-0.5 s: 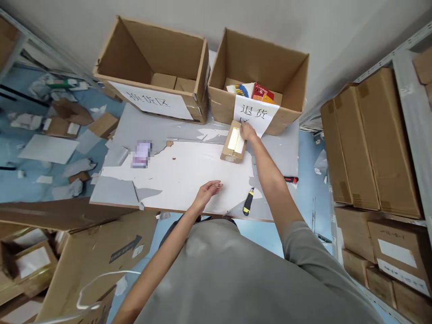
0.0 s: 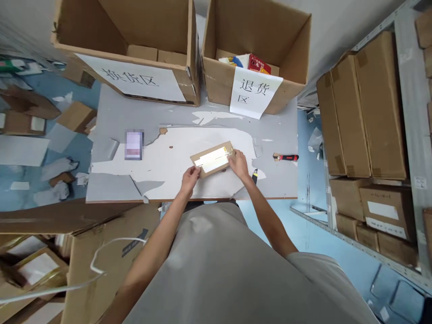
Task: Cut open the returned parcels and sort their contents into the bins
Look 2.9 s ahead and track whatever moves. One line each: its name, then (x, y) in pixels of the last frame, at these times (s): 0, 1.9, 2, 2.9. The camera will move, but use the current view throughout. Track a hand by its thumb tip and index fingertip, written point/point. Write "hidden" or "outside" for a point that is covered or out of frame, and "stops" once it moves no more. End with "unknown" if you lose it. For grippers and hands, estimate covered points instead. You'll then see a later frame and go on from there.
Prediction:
small taped cardboard parcel: (214, 159) (194, 167) (194, 168) (197, 178)
left hand: (201, 167)/(199, 166) (174, 158)/(174, 162) (174, 160)/(173, 164) (176, 177)/(175, 179)
right hand: (228, 156)/(231, 150) (212, 158)/(215, 163) (213, 160)/(215, 164) (246, 181)/(250, 176)

